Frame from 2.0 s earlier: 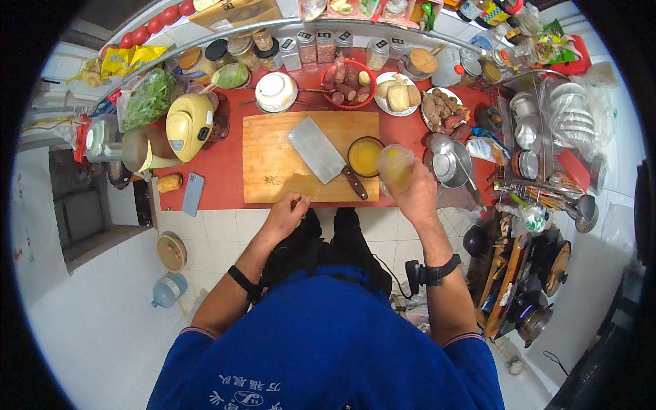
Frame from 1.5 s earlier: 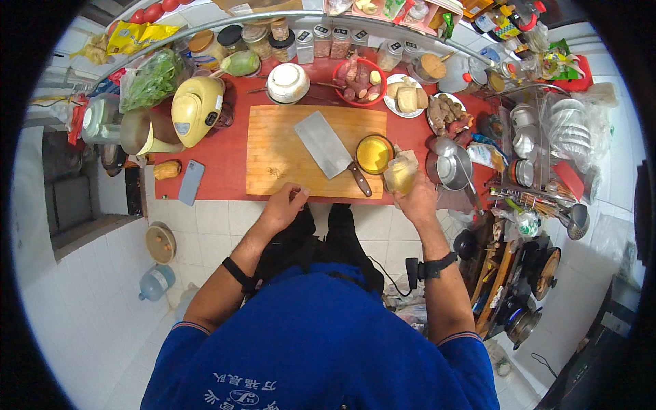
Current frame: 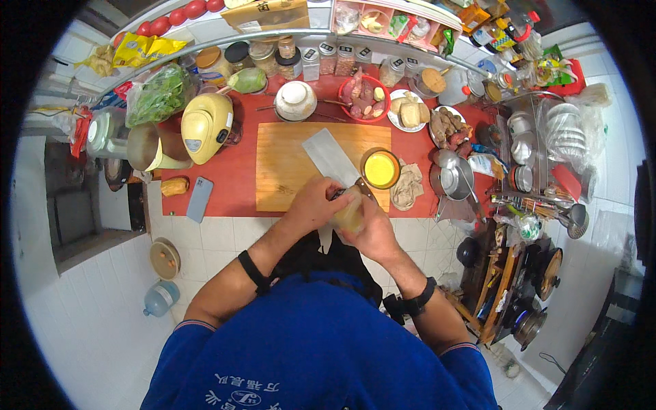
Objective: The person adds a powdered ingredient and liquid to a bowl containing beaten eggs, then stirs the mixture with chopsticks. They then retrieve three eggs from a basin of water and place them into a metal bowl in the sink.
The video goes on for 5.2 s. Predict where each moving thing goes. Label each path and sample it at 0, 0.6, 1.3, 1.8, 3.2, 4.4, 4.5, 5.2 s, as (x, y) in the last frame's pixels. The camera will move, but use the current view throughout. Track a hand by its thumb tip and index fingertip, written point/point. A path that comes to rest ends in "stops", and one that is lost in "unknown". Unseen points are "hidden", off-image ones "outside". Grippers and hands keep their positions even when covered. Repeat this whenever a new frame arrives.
clear square jar of yellow powder: (348, 209) (311, 251) (316, 243) (399, 159) (381, 59) (388, 72) stops
metal ladle with brown handle: (462, 179) (462, 179) (462, 179) (462, 179) hidden (457, 178) (456, 177) (341, 191)
left hand: (349, 199)/(338, 194) (323, 188)/(344, 177) (323, 201)/(355, 169) (363, 204)/(355, 150) (333, 230)/(321, 221) (336, 243)/(328, 231) (346, 246)/(336, 234) (357, 208)/(359, 209)
right hand: (343, 231)/(358, 196) (337, 262)/(305, 213) (339, 263)/(324, 200) (387, 204)/(384, 133) (381, 75)/(384, 51) (464, 202)/(473, 197) (463, 201)/(470, 197) (358, 231)/(358, 214)

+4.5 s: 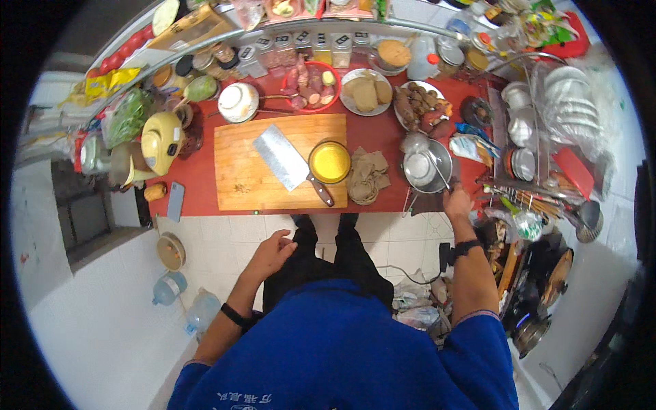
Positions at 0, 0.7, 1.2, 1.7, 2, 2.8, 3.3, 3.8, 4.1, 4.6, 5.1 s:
metal ladle with brown handle: (433, 164) (265, 195) (254, 178) (272, 170) stops
steel saucepan with wire handle: (426, 166) (426, 166) (426, 166) (427, 165) (431, 166) (381, 156) (381, 152) (379, 152) (379, 151) (383, 150) (383, 146)
left hand: (294, 245)/(288, 232) (303, 206)/(309, 206) (264, 172)/(271, 180) (276, 183)/(273, 187) (280, 201)/(275, 204) (259, 242)/(259, 239) (255, 246)/(256, 245) stops
right hand: (446, 191)/(455, 187) (300, 231)/(301, 213) (409, 219)/(415, 215) (425, 182)/(416, 185) (431, 187)/(423, 189) (402, 170)/(406, 177) (406, 162)/(420, 163) (405, 160)/(424, 158) (405, 158)/(424, 156) (410, 157)/(430, 154) (411, 153)/(432, 148)

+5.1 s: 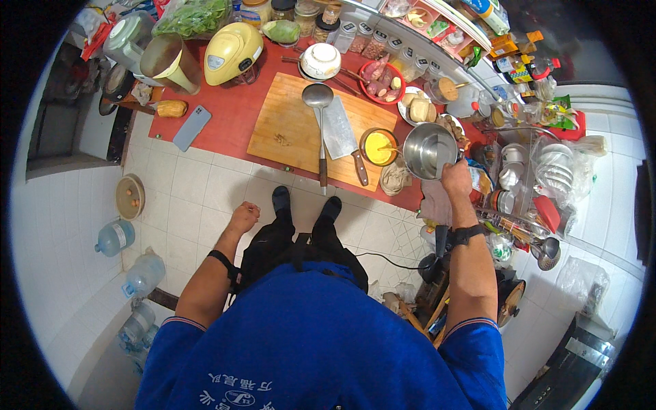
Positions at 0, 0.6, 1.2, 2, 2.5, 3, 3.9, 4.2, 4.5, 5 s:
steel saucepan with wire handle: (429, 151) (428, 145) (432, 143) (420, 186) (438, 185) stops
left hand: (258, 209)/(256, 208) (258, 208)/(256, 207) (257, 210)/(256, 209) (288, 218)/(284, 220) (322, 205)/(316, 206) (321, 200)/(318, 201) (321, 199)/(316, 199) (319, 202)/(314, 203) (318, 202)/(313, 203) (337, 191)/(334, 191)
right hand: (447, 163)/(460, 166) (448, 157)/(461, 158) (449, 157)/(455, 164) (418, 202)/(415, 207) (465, 216)/(465, 214) (520, 238)/(521, 242) (524, 233)/(522, 236) (519, 232)/(517, 232) (522, 231)/(519, 233) (551, 251)/(548, 252)

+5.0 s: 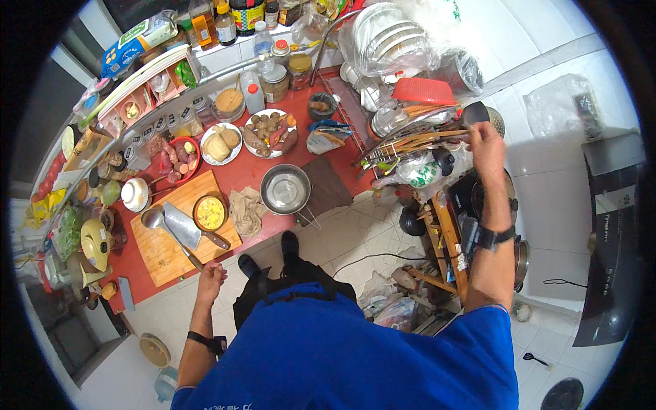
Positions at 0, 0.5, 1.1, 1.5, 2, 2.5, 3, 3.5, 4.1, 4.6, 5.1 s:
brown bowl of beaten eggs: (209, 213) (209, 213) (209, 213) (214, 213) (211, 213) (200, 232) (194, 245) (194, 247) (216, 255) (251, 283) (282, 326)
pair of wooden chopsticks: (443, 135) (262, 217) (275, 219) (317, 204) (306, 203) (201, 230) (178, 251) (192, 273) (217, 275) (261, 309) (294, 356)
left hand: (219, 267)/(221, 266) (259, 214)/(282, 211) (262, 248)/(261, 247) (222, 225)/(232, 222) (217, 225)/(225, 223) (202, 244)/(210, 247) (198, 257)/(202, 261) (202, 261)/(202, 263) (219, 266)/(218, 268) (247, 292)/(244, 289) (269, 322)/(269, 325)
right hand: (471, 126)/(471, 130) (326, 211)/(326, 212) (260, 209)/(264, 216) (320, 185)/(320, 196) (306, 190)/(307, 197) (199, 232)/(198, 228) (178, 257)/(178, 252) (186, 272)/(187, 269) (211, 277)/(213, 274) (253, 309)/(255, 306) (295, 355)/(295, 350)

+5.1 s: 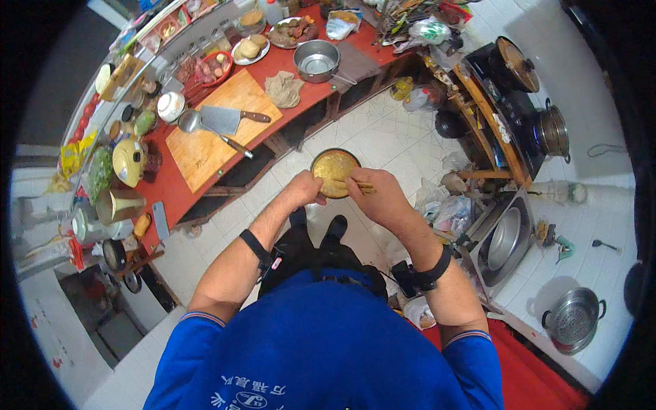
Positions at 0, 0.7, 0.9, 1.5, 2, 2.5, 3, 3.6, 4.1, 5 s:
brown bowl of beaten eggs: (335, 172) (336, 179) (346, 180) (338, 182) (327, 184) (321, 188) (320, 184) (333, 180) (353, 171) (255, 90)
pair of wooden chopsticks: (354, 184) (353, 183) (352, 188) (360, 190) (346, 198) (345, 196) (349, 183) (362, 183) (390, 176) (281, 61)
left hand: (320, 181)/(320, 191) (320, 183)/(319, 194) (331, 186)/(329, 195) (322, 189)/(316, 200) (312, 190)/(305, 201) (308, 200)/(303, 209) (303, 195)/(302, 206) (314, 189)/(321, 188) (335, 181)/(338, 191) (257, 104)/(265, 111)
right hand: (355, 179)/(354, 175) (346, 184)/(347, 182) (352, 191)/(353, 189) (359, 185)/(358, 183) (344, 192)/(346, 192) (337, 193)/(337, 190) (340, 182)/(339, 179) (363, 183)/(364, 182) (390, 169)/(393, 172) (286, 72)/(278, 62)

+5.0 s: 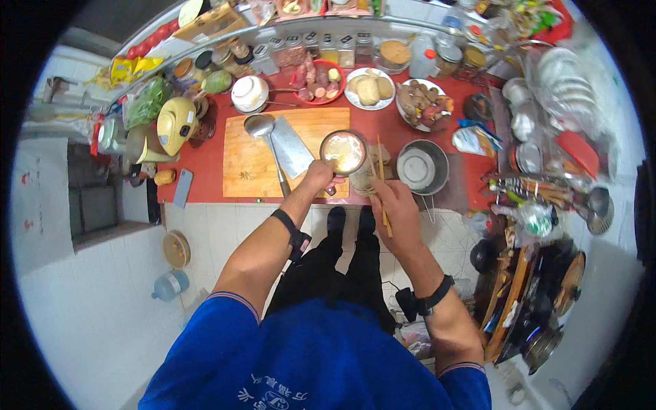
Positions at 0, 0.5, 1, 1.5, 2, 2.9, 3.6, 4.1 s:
pair of wooden chopsticks: (382, 186) (335, 135) (333, 127) (336, 148) (336, 148) hidden hidden hidden
left hand: (335, 163)/(338, 172) (322, 158)/(326, 168) (338, 170)/(338, 140) (298, 253)/(299, 243) (235, 308)/(236, 299) (186, 309)/(191, 306) (152, 302)/(155, 299) (153, 289)/(157, 289)
right hand: (378, 203)/(378, 186) (343, 168)/(334, 154) (342, 186)/(337, 158) (307, 253)/(311, 263) outside (123, 249)/(126, 252) (155, 252)/(159, 251) (168, 258)/(173, 258)

